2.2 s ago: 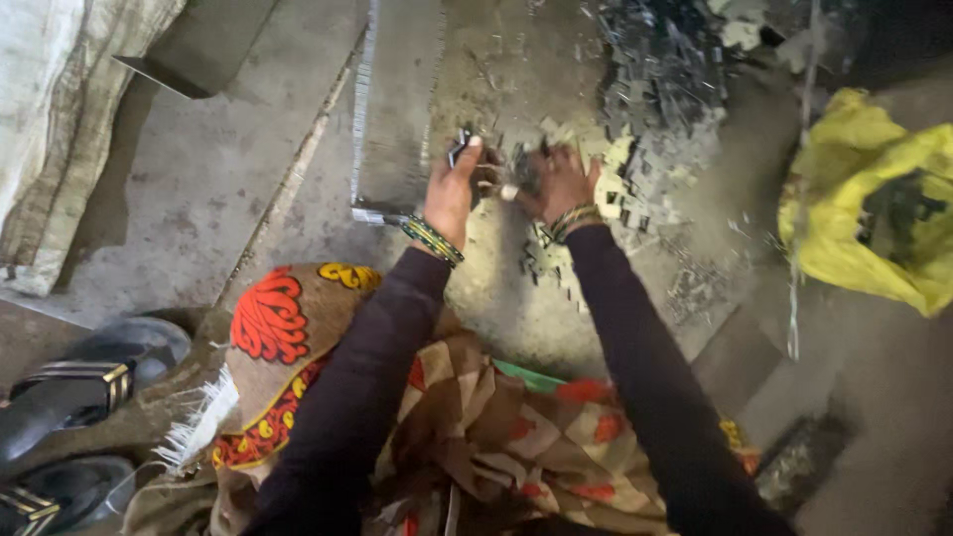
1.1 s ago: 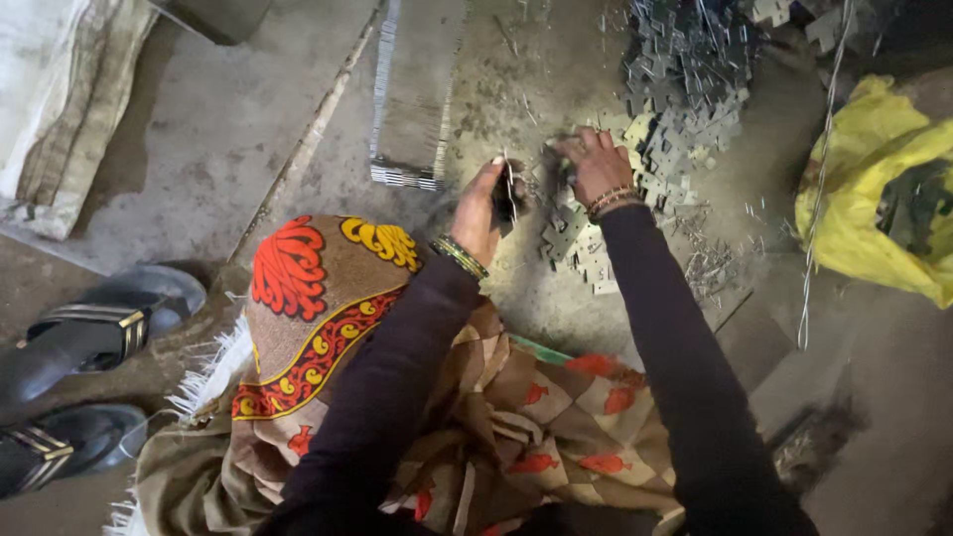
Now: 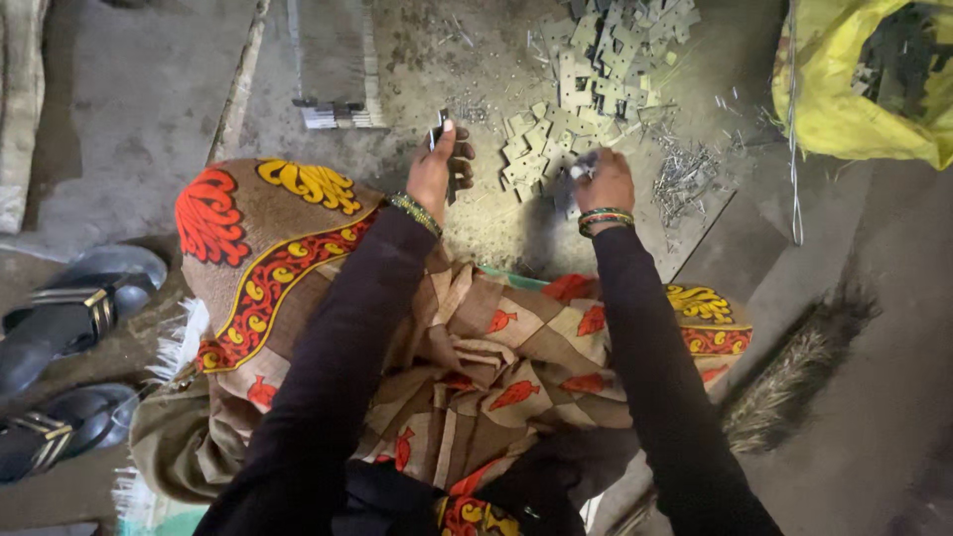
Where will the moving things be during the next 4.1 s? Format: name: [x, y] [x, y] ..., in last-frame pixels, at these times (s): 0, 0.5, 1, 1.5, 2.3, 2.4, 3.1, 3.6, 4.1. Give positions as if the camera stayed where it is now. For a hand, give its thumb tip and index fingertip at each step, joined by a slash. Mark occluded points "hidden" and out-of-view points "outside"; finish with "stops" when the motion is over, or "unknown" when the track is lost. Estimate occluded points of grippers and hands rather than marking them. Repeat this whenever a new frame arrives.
stack of notched metal plates: [444, 149] [443, 137] [451, 161] [479, 178] [455, 153] stops
left hand: [447, 124]/[463, 136] [447, 118]/[468, 133] [460, 123]/[481, 149] [481, 139]/[498, 162] [463, 123]/[475, 136] [462, 122]/[473, 135] [460, 116]/[488, 138] [463, 115]/[482, 136] [466, 115]/[483, 131]
right hand: [580, 183]/[596, 156] [558, 159]/[559, 152] [590, 156]/[594, 144] [578, 171]/[553, 148] [597, 186]/[590, 162] [615, 185]/[607, 158] [549, 149]/[545, 129] [570, 151]/[576, 120] [570, 145]/[575, 133]

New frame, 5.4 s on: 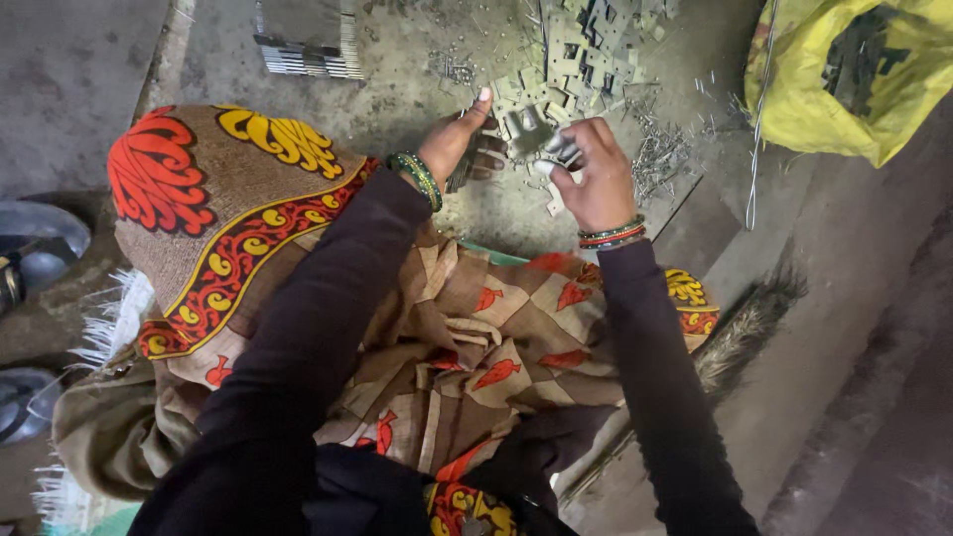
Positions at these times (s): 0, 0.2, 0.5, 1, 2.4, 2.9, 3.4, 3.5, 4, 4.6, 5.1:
stack of notched metal plates: [468, 149] [474, 148] [480, 140] [484, 172] [454, 117] [445, 122] [449, 121] [449, 116] [448, 114] [388, 96] [444, 120]
notched metal plate: [529, 131] [500, 118] [502, 113] hidden hidden hidden hidden hidden hidden hidden hidden
left hand: [484, 92]/[498, 127] [485, 100]/[499, 120] [488, 105]/[497, 125] [507, 121]/[520, 155] [466, 77]/[475, 99] [453, 76]/[462, 104] [457, 78]/[461, 100] [458, 79]/[464, 97] [463, 84]/[466, 90] [407, 67]/[409, 82] [444, 66]/[458, 95]
right hand: [558, 172]/[567, 144] [583, 189]/[570, 150] [587, 187]/[602, 168] [568, 109]/[564, 98] [556, 141]/[568, 126] [559, 171]/[564, 150] [559, 140]/[569, 128] [546, 121]/[551, 113] [528, 137]/[549, 132] [463, 118]/[484, 110] [563, 176]/[577, 149]

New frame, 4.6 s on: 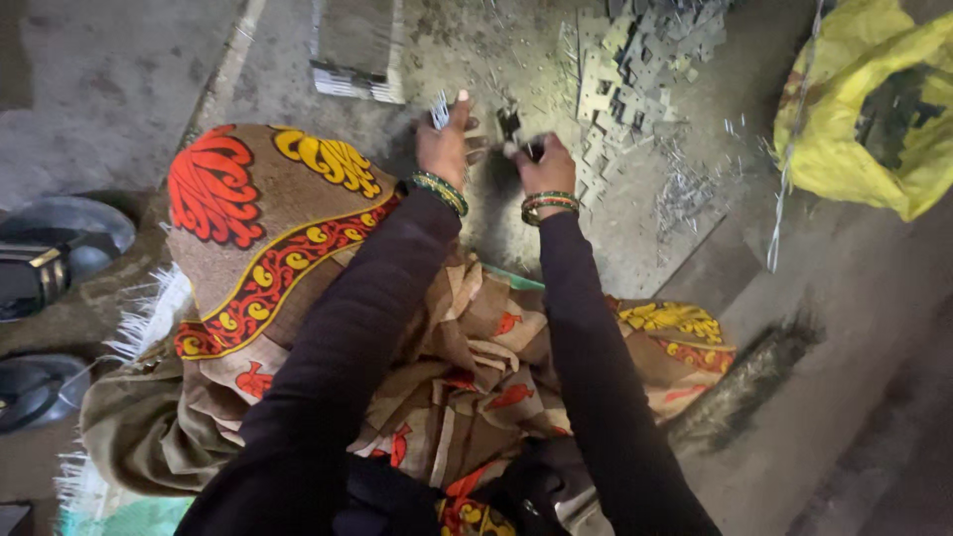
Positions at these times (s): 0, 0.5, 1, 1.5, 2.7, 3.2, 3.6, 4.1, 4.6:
stack of notched metal plates: [444, 122] [496, 151] [514, 166] [510, 150] [522, 158] [520, 156] [526, 148] [518, 137] [518, 131]
left hand: [466, 97]/[465, 110] [504, 101]/[511, 127] [527, 116]/[534, 138] [528, 122]/[529, 143] [543, 129]/[545, 140] [531, 111]/[540, 133] [539, 117]/[548, 132] [522, 96]/[543, 115] [530, 105]/[537, 111]
right hand: [513, 148]/[533, 142] [602, 209]/[619, 185] [569, 207]/[579, 188] [586, 190]/[595, 189] [615, 195]/[630, 174] [594, 196]/[618, 186] [599, 125]/[635, 102] [614, 95]/[613, 81] [589, 165]/[599, 143]

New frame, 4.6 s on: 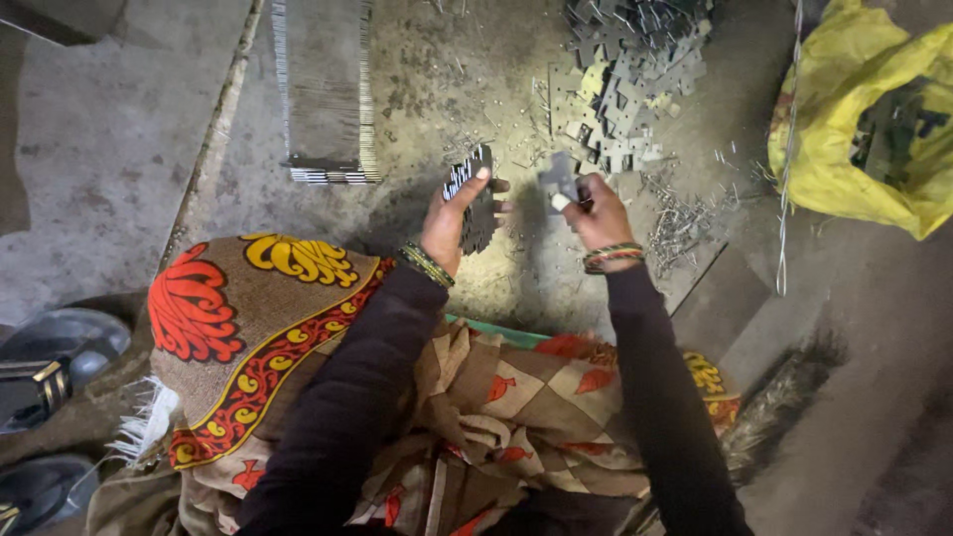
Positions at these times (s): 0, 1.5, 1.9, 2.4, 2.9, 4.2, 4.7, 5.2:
stack of notched metal plates: [474, 197] [497, 210] [492, 213] [491, 219] [500, 205] [498, 221] [497, 217] [494, 203]
left hand: [481, 172]/[492, 172] [501, 185]/[515, 180] [501, 191]/[512, 182] [499, 189]/[513, 187] [501, 201]/[520, 185] [514, 204]/[516, 200] [509, 199]/[509, 191] [500, 184]/[505, 178]
right hand: [558, 209]/[566, 186] [603, 207]/[597, 202] [601, 237]/[619, 225] [594, 235]/[606, 212] [634, 175]/[618, 148] [636, 224]/[635, 203] [617, 206]/[621, 188] [594, 209]/[606, 199]

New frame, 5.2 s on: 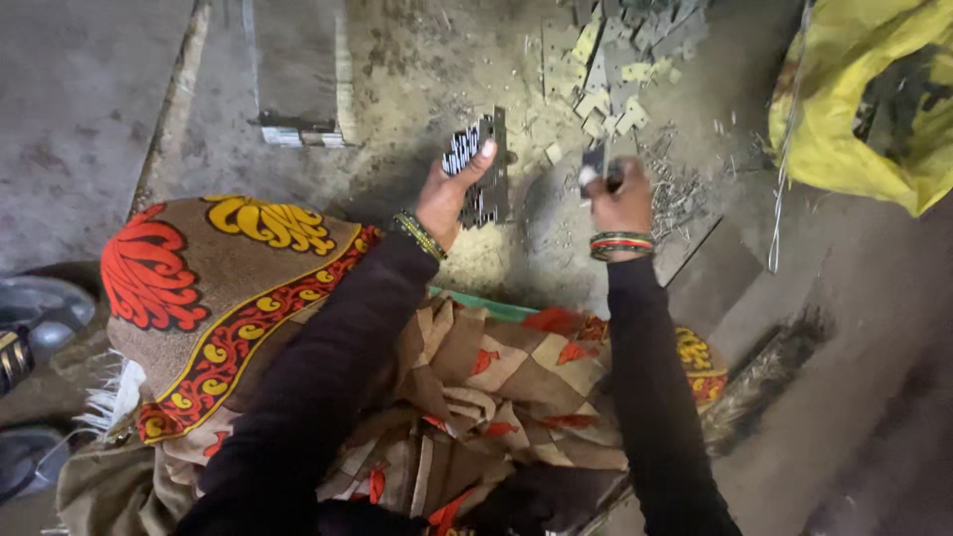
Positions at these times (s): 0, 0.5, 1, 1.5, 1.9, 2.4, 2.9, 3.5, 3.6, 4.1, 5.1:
stack of notched metal plates: [481, 167] [479, 155] [459, 147] [465, 150] [473, 148] [493, 166] [478, 159] [473, 152] [473, 150] [478, 147] [469, 155]
notched metal plate: hidden hidden hidden [547, 63] [533, 78] [503, 148] hidden hidden hidden hidden hidden
notched metal plate: hidden hidden hidden hidden hidden hidden [620, 78] [620, 78] [620, 78] [620, 78] [508, 157]
left hand: [487, 146]/[493, 141] [465, 139]/[487, 136] [470, 134]/[469, 120] [469, 138]/[475, 126] [440, 129]/[485, 121] [461, 132]/[509, 141] [430, 119]/[499, 120] [448, 125]/[483, 123] [445, 124]/[486, 120] [460, 129]/[477, 126] [455, 129]/[474, 124]
right hand: [586, 180]/[599, 170] [606, 115]/[622, 105] [556, 154]/[557, 117] [573, 133]/[578, 122] [541, 105]/[563, 100] [579, 98]/[605, 51] [568, 136]/[589, 124] [593, 137]/[603, 96] [609, 140]/[619, 100] [585, 129]/[583, 110] [539, 164]/[539, 145]

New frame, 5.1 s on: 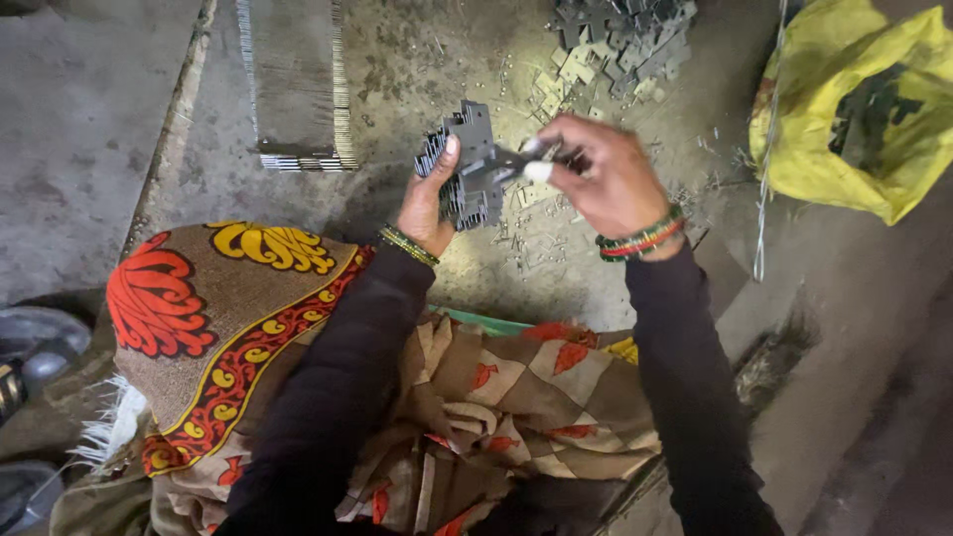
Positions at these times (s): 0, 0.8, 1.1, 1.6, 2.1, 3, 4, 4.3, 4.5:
stack of notched metal plates: [465, 167] [487, 183] [491, 176] [463, 175] [406, 215] [408, 211] [451, 203] [464, 215] [472, 217]
left hand: [450, 142]/[468, 137] [459, 148]/[490, 153] [465, 152]/[494, 152] [434, 148]/[459, 132] [356, 210]/[383, 172] [338, 203]/[396, 172] [413, 173]/[442, 161] [466, 230]/[434, 176] [452, 258]/[423, 171]
right hand: [534, 172]/[532, 153] [600, 130]/[598, 115] [568, 139]/[601, 120] [570, 188]/[568, 180] [592, 206]/[614, 209] [450, 203]/[456, 190] [472, 211]/[487, 185] [460, 249]/[489, 196] [474, 249]/[493, 196]

